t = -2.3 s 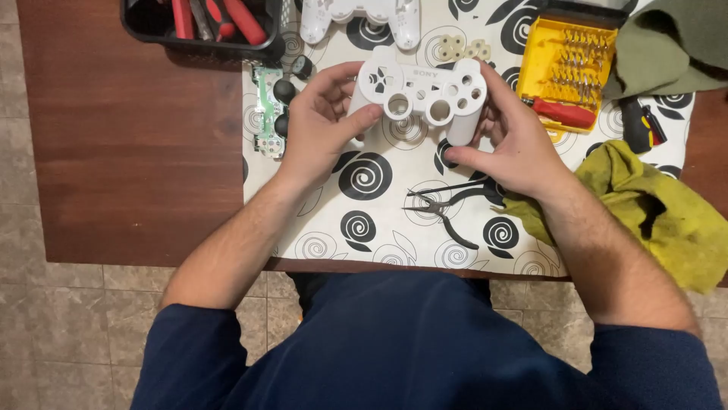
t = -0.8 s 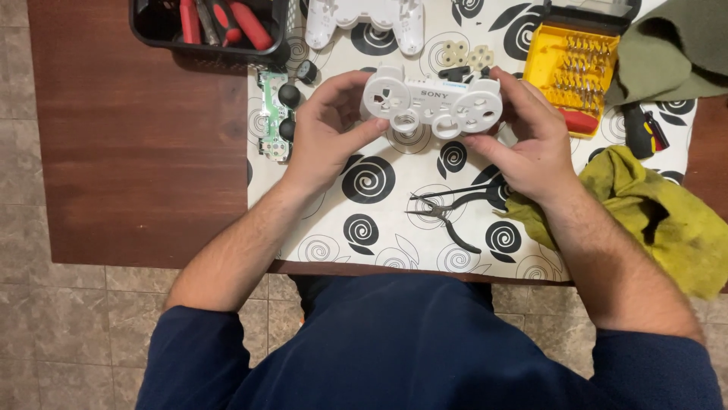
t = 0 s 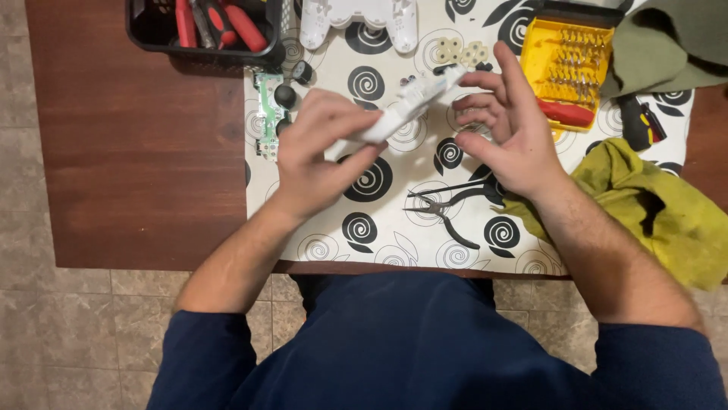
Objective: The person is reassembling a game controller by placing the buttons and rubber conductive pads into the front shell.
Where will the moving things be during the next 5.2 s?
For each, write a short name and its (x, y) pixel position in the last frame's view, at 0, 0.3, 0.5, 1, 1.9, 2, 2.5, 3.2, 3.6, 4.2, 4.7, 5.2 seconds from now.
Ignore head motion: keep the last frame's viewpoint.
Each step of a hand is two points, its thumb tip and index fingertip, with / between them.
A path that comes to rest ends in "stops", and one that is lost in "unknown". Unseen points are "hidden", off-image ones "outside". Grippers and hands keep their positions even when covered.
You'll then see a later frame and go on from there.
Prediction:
white controller front shell: (407, 109) (409, 107) (408, 112) (400, 130) (489, 77) (491, 75) (469, 96) (429, 131) (409, 199) (401, 148) (411, 139) (407, 136)
left hand: (382, 140)/(374, 113) (423, 155)/(437, 141) (435, 164)/(447, 147) (441, 183)/(461, 165) (349, 83)/(353, 72) (351, 88)/(359, 76) (365, 118)/(372, 112) (335, 82)/(347, 74) (342, 87)/(353, 81) (361, 95)/(368, 89) (406, 124)/(405, 100) (409, 109)/(406, 91)
right hand: (460, 137)/(502, 46) (466, 157)/(447, 94) (446, 154)/(442, 105) (456, 140)/(447, 110) (556, 68)/(541, 43) (560, 67)/(543, 40) (532, 82)/(519, 54) (482, 127)/(467, 101) (448, 180)/(422, 165) (445, 153)/(428, 122) (440, 133)/(443, 105) (427, 100)/(419, 96)

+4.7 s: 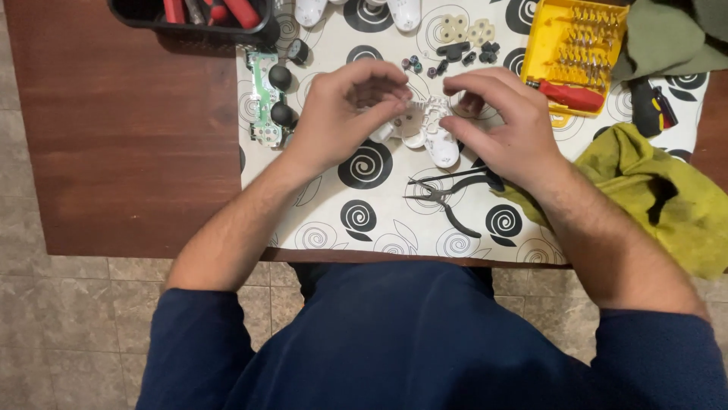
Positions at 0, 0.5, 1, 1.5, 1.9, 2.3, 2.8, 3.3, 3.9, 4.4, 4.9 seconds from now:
white controller front shell: (412, 123) (409, 120) (402, 119) (403, 120) (402, 121) (403, 124) (404, 124) (403, 124) (407, 129) (425, 120) (430, 122)
left hand: (407, 107)/(406, 81) (411, 90)/(408, 71) (398, 99)/(397, 87) (396, 103)/(399, 87) (393, 104)/(397, 86) (395, 108)/(400, 90) (396, 108)/(402, 85) (400, 107)/(406, 86) (401, 111)/(409, 93) (389, 71)/(399, 51) (390, 125)/(395, 96)
right hand: (443, 116)/(447, 86) (429, 81)/(421, 77) (425, 93)/(428, 83) (427, 93)/(424, 86) (426, 100)/(426, 95) (421, 115)/(419, 110) (423, 113)/(425, 97) (423, 113)/(420, 92) (425, 121)/(418, 95) (446, 113)/(443, 80) (451, 115)/(445, 86)

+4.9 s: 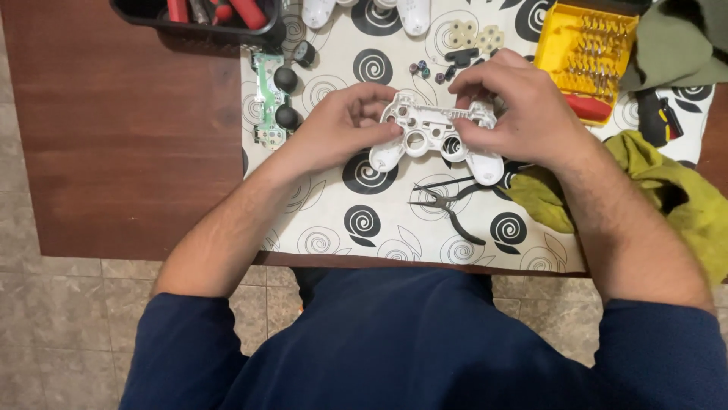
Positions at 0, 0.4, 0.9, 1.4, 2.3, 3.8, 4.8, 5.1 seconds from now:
white controller front shell: (438, 129) (441, 122) (448, 131) (447, 136) (446, 139) (439, 136) (428, 109) (433, 110)
left hand: (398, 132)/(403, 101) (399, 174)/(404, 65) (401, 132)/(410, 123) (401, 127)/(403, 128) (401, 129)/(404, 127) (400, 128)/(403, 126) (414, 102)/(414, 62) (425, 111)/(432, 101)
right hand: (459, 122)/(454, 93) (464, 114)/(459, 84) (468, 122)/(458, 91) (479, 38)/(478, 22) (440, 55)/(447, 58) (442, 146)/(438, 135) (454, 111)/(440, 100) (459, 112)/(445, 95)

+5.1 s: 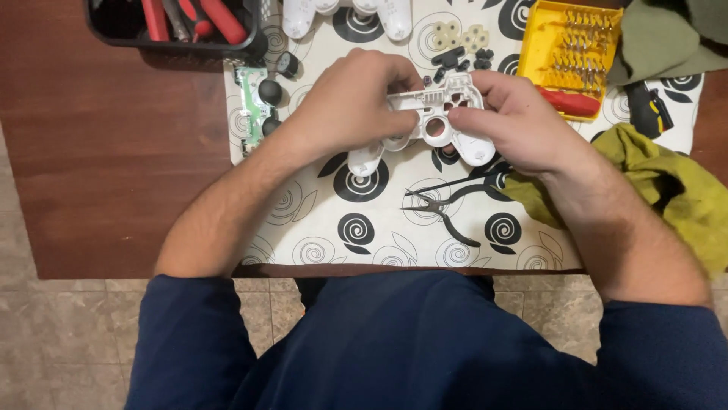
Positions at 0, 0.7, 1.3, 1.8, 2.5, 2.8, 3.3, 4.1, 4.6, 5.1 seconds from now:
white controller front shell: (421, 116) (424, 111) (432, 122) (435, 134) (432, 145) (434, 143) stops
left hand: (413, 118)/(419, 107) (350, 67)/(347, 33) (394, 191)/(383, 85) (390, 209)/(388, 95) (391, 200)/(392, 108) stops
right hand: (447, 116)/(433, 100) (456, 109)/(443, 97) (464, 109)/(450, 79) (476, 130)/(459, 98) (477, 145)/(460, 115) (509, 22)/(537, 0) (494, 70)/(485, 49) (474, 72)/(469, 56) (464, 86)/(453, 65) (460, 73)/(444, 56)

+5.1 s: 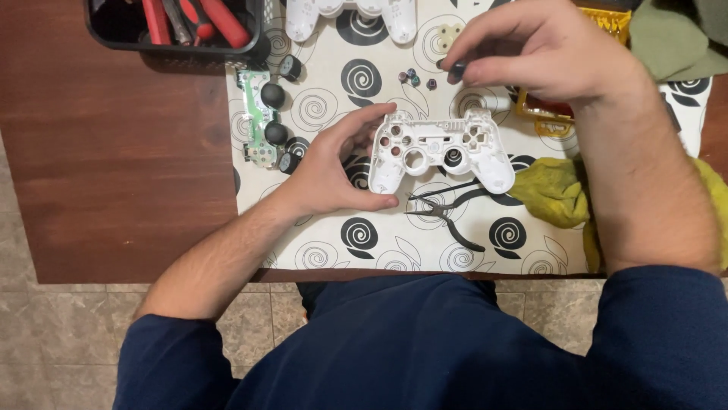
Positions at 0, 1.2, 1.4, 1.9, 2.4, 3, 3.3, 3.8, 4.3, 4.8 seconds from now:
black shoulder button: (457, 71) (463, 85) (460, 84) (440, 90) (420, 97) (406, 105) (403, 109) stops
right hand: (465, 78)/(449, 61) (474, 95)/(449, 71) (473, 96)/(449, 69) (447, 87)/(437, 68) (417, 114)/(406, 95) (410, 116)/(401, 95) (407, 116)/(402, 96) (404, 116)/(402, 109) (406, 113)/(400, 103) (409, 113)/(398, 102)

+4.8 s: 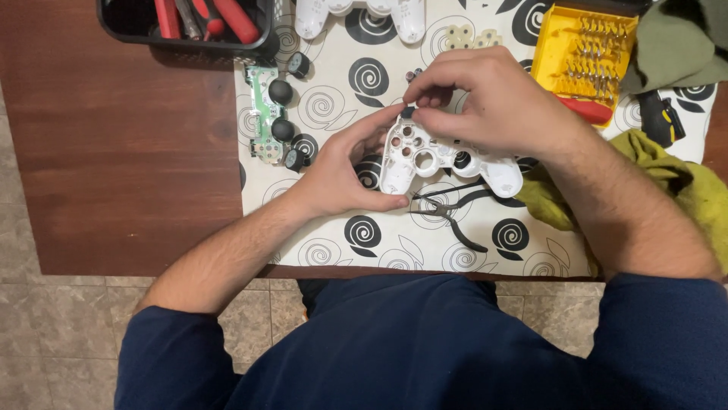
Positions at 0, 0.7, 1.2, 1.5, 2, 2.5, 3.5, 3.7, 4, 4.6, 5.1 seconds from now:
black shoulder button: (407, 112) (408, 114) (410, 117) (411, 113) (409, 115) (408, 113) (418, 101) (420, 96) (421, 97) (418, 100) (418, 93)
right hand: (417, 113)/(406, 101) (419, 113)/(412, 110) (419, 113)/(409, 110) (418, 111)/(409, 103) (415, 116)/(410, 109) (418, 113)/(403, 106) (419, 110)/(407, 93) (420, 108)/(407, 84) (417, 110)/(411, 86) (416, 105)/(426, 95) (420, 101)/(416, 79)

